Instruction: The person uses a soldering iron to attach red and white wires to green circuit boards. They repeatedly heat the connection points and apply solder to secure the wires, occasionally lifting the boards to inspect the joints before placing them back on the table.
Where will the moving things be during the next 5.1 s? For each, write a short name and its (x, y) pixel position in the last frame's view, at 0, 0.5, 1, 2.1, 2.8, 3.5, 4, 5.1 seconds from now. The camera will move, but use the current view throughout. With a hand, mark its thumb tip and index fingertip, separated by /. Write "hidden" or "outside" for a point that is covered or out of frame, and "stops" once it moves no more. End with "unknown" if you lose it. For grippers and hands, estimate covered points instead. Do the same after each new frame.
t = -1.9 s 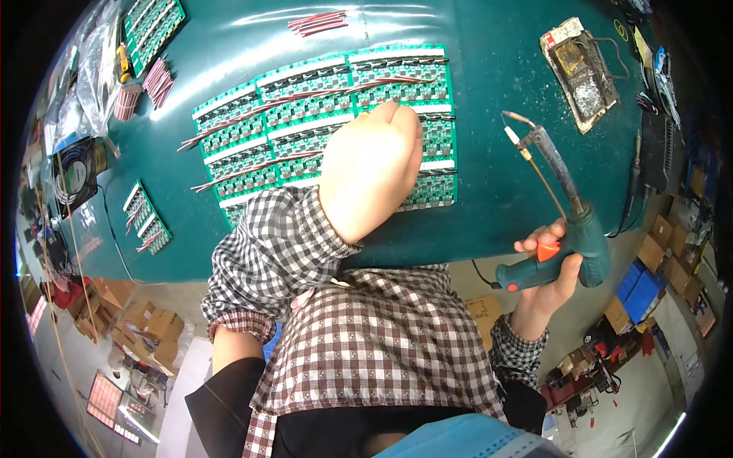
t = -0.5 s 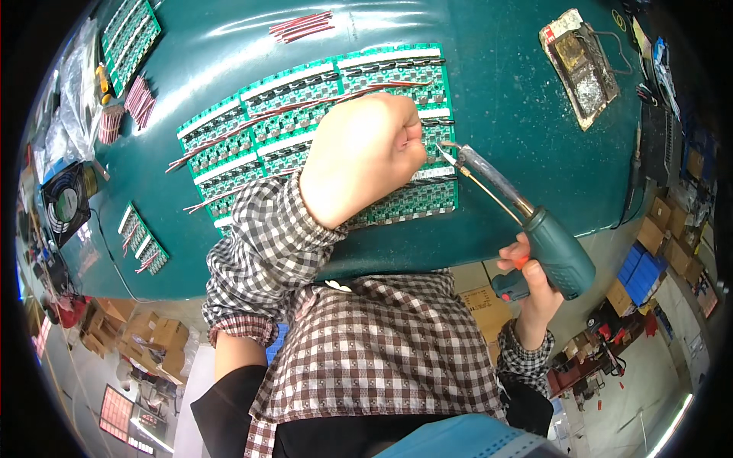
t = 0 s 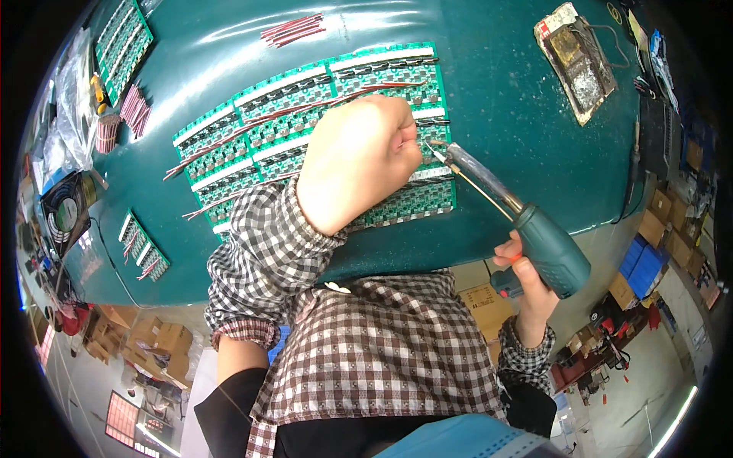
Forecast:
green soldering gun: (528, 220) (523, 218) (519, 218) (520, 219) (524, 219) (519, 218) (517, 217) (625, 223)
right hand: (512, 260)/(515, 231) (509, 260)/(511, 231) (501, 260)/(508, 241) (505, 262)/(509, 233) (508, 264)/(511, 235) (505, 262)/(509, 232) (502, 261)/(507, 234) (617, 247)/(603, 221)

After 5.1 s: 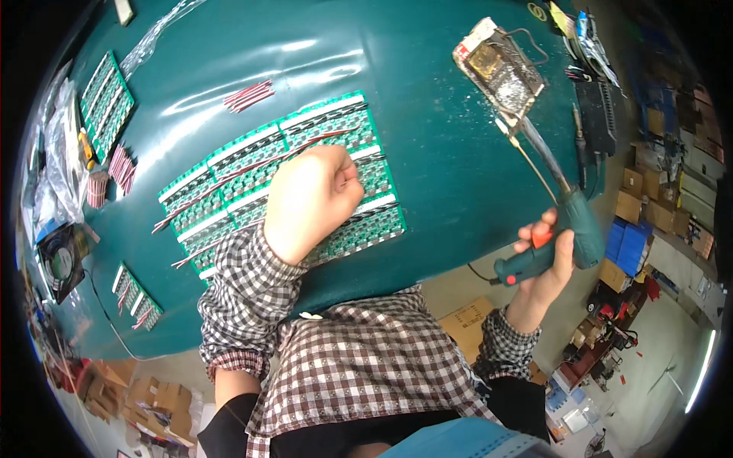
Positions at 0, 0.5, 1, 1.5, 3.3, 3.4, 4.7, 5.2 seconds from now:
green soldering gun: (572, 206) (529, 223) (478, 235) stops
right hand: (567, 230)/(550, 211) (529, 255)/(507, 235) (465, 277)/(466, 250) (451, 280)/(473, 240) (462, 274)/(465, 247) (462, 275)/(464, 248) (464, 272)/(459, 253) (461, 275)/(459, 252)

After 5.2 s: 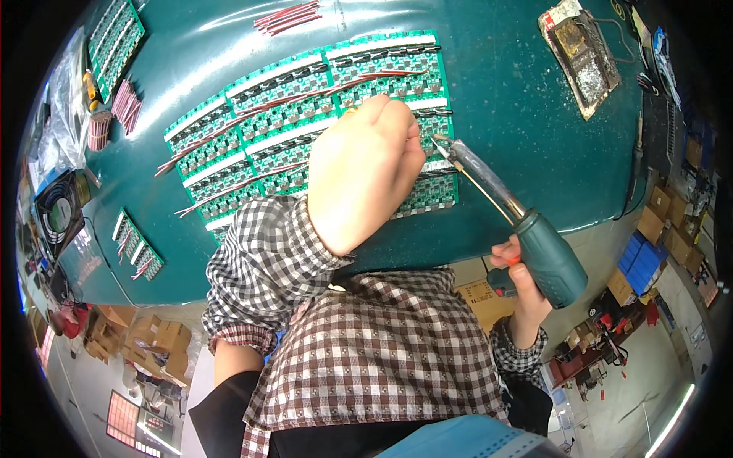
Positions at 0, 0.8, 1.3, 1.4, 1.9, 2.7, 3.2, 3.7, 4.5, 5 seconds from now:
right hand: (511, 268)/(509, 239) (503, 266)/(513, 232) (488, 270)/(521, 229) (487, 269)/(522, 228) (501, 270)/(523, 232) (494, 271)/(522, 233) (489, 271)/(527, 229) (487, 272)/(520, 233) (486, 270)/(512, 239) (486, 271)/(515, 236)

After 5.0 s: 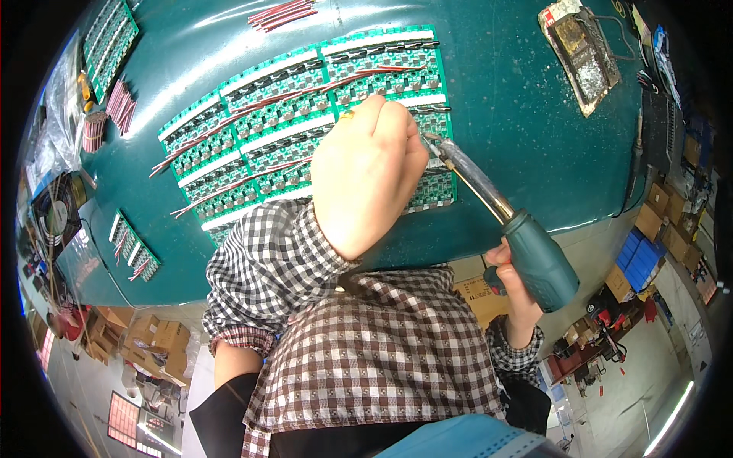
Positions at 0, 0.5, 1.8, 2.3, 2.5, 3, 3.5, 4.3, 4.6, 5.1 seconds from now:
green soldering gun: (518, 226) (527, 225) (520, 224) (519, 225) (520, 226) (516, 226) (532, 225) (591, 190) (602, 200) hidden
green circuit board panel: (394, 114) (394, 114) (394, 114) (394, 114) (394, 114) (394, 114) (394, 114) (394, 122) (479, 122) (621, 262)
red and white wire: hidden hidden hidden hidden hidden hidden hidden (405, 142) (445, 176) (599, 363)
right hand: (485, 270)/(515, 234) (500, 270)/(521, 233) (486, 270)/(523, 226) (486, 270)/(517, 233) (486, 270)/(517, 235) (482, 269)/(512, 237) (502, 270)/(524, 234) (597, 218)/(570, 194) (604, 221)/(586, 200) (607, 211)/(592, 169)

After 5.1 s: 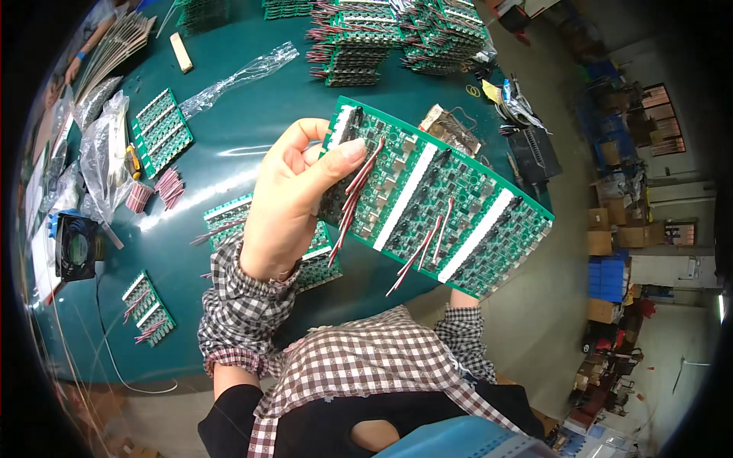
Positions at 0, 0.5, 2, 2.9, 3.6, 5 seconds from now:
green soldering gun: hidden hidden (500, 220) (460, 235) (458, 241) (447, 232)
green circuit board panel: (426, 197) (419, 199) (352, 221) (353, 216) (353, 217) (344, 215)
red and white wire: (442, 230) (439, 232) (357, 230) hidden hidden hidden
left hand: (358, 147)/(346, 133) (354, 151)/(345, 139) (351, 177)/(340, 159) (342, 174)/(341, 156) (341, 174)/(342, 159) (356, 193)/(366, 192)
right hand: (500, 228)/(480, 210) (498, 228)/(478, 213) (511, 238)/(489, 232) (474, 252)/(446, 247) (473, 261)/(443, 258) (454, 262)/(429, 248)

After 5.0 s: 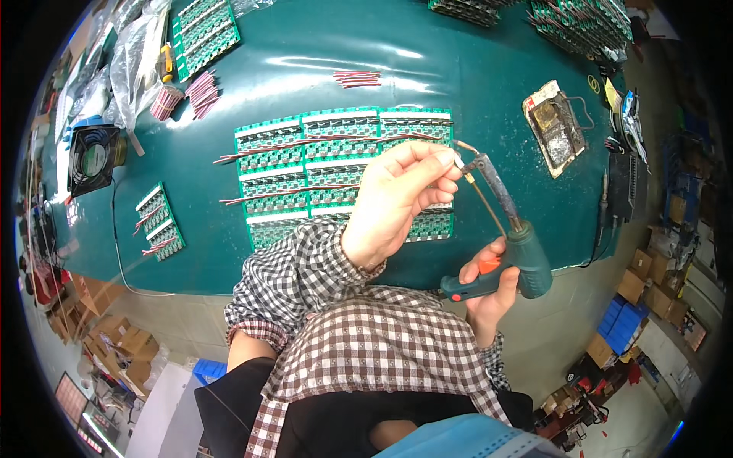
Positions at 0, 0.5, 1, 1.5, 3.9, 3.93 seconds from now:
green soldering gun: (520, 235) (542, 224) (544, 225) (545, 227) (542, 260) (542, 260)
red and white wire: hidden hidden hidden (365, 83) (419, 185) (418, 185)
left hand: (442, 156)/(453, 157) (364, 86)/(363, 80) (358, 86)/(354, 82) (362, 86)/(355, 83) (425, 184)/(423, 180) (425, 184)/(423, 180)
right hand: (516, 273)/(493, 241) (542, 258)/(522, 231) (543, 257)/(524, 231) (544, 258)/(525, 233) (534, 290)/(522, 263) (534, 291)/(522, 263)

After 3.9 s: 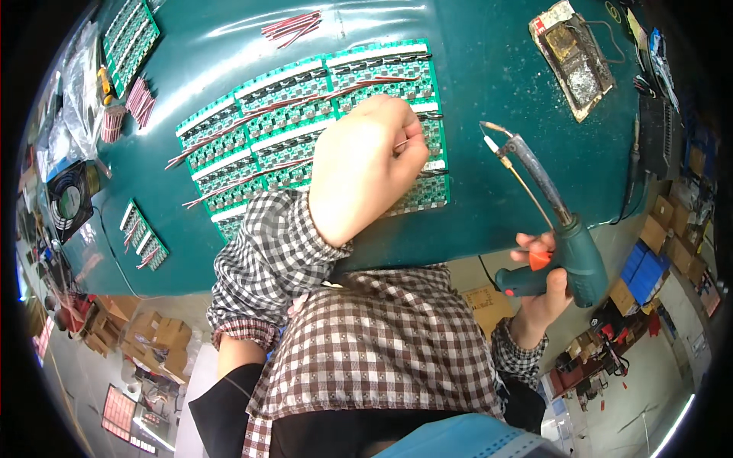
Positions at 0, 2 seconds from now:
green soldering gun: (570, 231) (529, 219)
right hand: (559, 273)/(546, 232) (511, 260)/(515, 231)

